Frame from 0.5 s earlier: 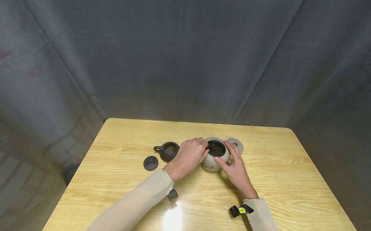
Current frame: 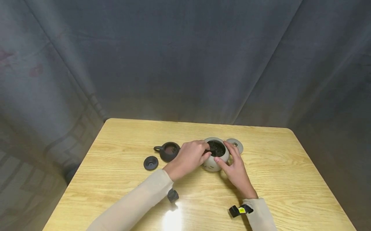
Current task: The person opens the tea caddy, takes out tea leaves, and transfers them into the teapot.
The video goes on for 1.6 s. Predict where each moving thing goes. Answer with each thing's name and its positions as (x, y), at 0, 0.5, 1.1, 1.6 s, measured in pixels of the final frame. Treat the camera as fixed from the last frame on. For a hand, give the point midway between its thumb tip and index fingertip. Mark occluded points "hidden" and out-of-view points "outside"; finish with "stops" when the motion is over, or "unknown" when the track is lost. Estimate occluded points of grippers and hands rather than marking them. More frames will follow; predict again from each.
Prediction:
left hand: (212, 153) (211, 152) (203, 147) (200, 146)

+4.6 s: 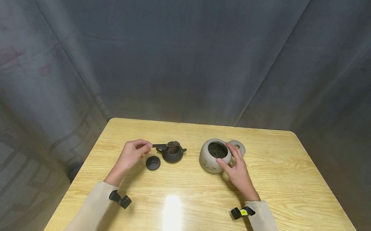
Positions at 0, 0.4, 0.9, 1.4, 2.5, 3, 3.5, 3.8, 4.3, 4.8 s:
dark tea scoop: (160, 146) (158, 149) (160, 147) (162, 147) (160, 143) (157, 144) (141, 145) (134, 146) (130, 150) (138, 156)
left hand: (152, 146) (151, 149) (154, 147) (159, 149) (157, 146) (151, 146) (134, 147) (127, 149) (124, 152) (133, 165)

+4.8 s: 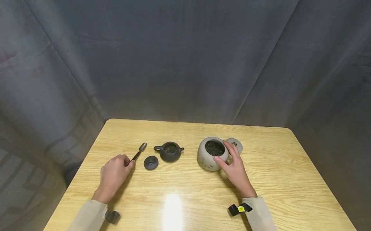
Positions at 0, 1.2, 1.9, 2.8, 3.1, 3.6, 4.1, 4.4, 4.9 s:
small dark teapot lid: (151, 163) (151, 163) (151, 163) (152, 163) (152, 162) (151, 163) (156, 154) (161, 149) (167, 147)
left hand: (131, 165) (135, 168) (147, 162) (152, 164) (152, 164) (150, 164) (155, 155) (160, 150) (167, 147)
right hand: (222, 150) (226, 147) (191, 160) (175, 148) stops

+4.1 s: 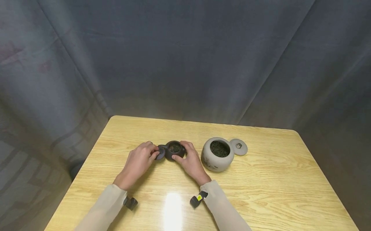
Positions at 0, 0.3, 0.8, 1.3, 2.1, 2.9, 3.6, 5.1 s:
small dark teapot lid: (160, 153) (165, 148) (171, 146) stops
left hand: (159, 154) (164, 149) (172, 146) (175, 146) (176, 147) (177, 151) (192, 155) (218, 150)
right hand: (178, 150) (177, 150) (177, 149) (177, 150) (177, 150) (182, 154) (197, 175) (236, 167)

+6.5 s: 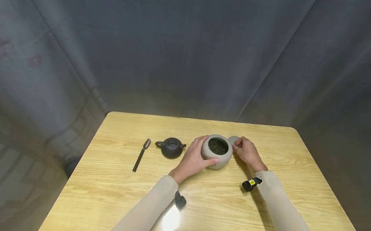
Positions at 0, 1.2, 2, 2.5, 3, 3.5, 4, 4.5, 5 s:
grey ceramic tea caddy lid: (235, 143) (241, 141) (227, 141) (218, 145) stops
right hand: (238, 147) (247, 140) (232, 140) (220, 144) (220, 145) (219, 144) (219, 145) (220, 148) (230, 151)

